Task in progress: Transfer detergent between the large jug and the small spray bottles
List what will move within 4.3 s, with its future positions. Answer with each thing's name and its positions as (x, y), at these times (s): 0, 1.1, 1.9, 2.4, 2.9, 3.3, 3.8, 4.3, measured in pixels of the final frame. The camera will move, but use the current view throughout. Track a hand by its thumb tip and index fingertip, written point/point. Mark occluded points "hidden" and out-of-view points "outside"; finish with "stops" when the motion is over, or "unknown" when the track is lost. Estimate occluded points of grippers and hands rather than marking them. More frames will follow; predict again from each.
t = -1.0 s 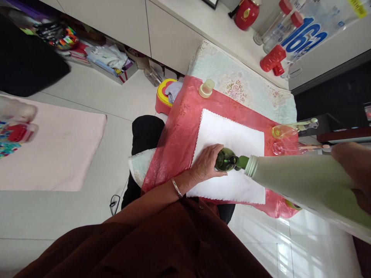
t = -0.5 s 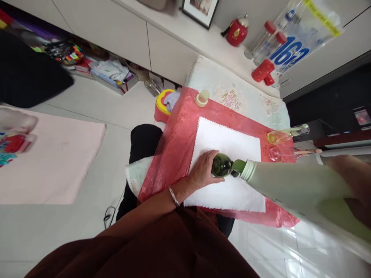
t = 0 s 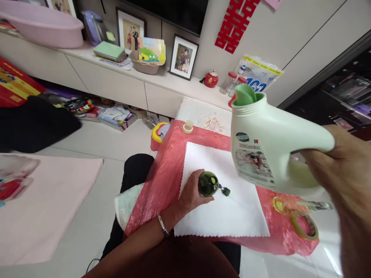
large pale green detergent jug: (272, 147) (257, 154) stops
dark pump head with tube: (225, 191) (225, 191) (246, 187) (264, 177) (222, 179) (218, 178) stops
right hand: (305, 147)/(303, 142) (260, 172)/(268, 166) (239, 191)/(243, 182) (249, 181)/(255, 170) (216, 183)/(215, 175) (213, 183)/(214, 175) (212, 182)/(220, 163) (213, 182)/(228, 160)

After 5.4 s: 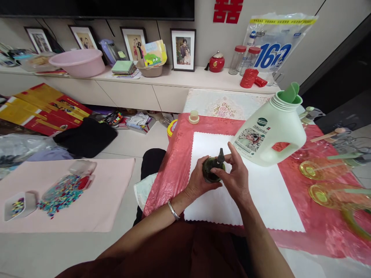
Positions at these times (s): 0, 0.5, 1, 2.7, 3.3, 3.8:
small dark green bottle: (212, 170) (213, 170) (210, 172) (295, 175) (294, 174) hidden
dark pump head with tube: (220, 159) (221, 159) (219, 162) (325, 169) (325, 166) hidden
left hand: (222, 185)/(207, 157) (221, 185)/(207, 158) (219, 185)/(206, 155) (217, 179)/(213, 160) stops
right hand: (214, 167)/(228, 144) (214, 169)/(226, 146) (213, 173)/(219, 170) (282, 172)/(317, 170) (283, 176)/(308, 173) unknown

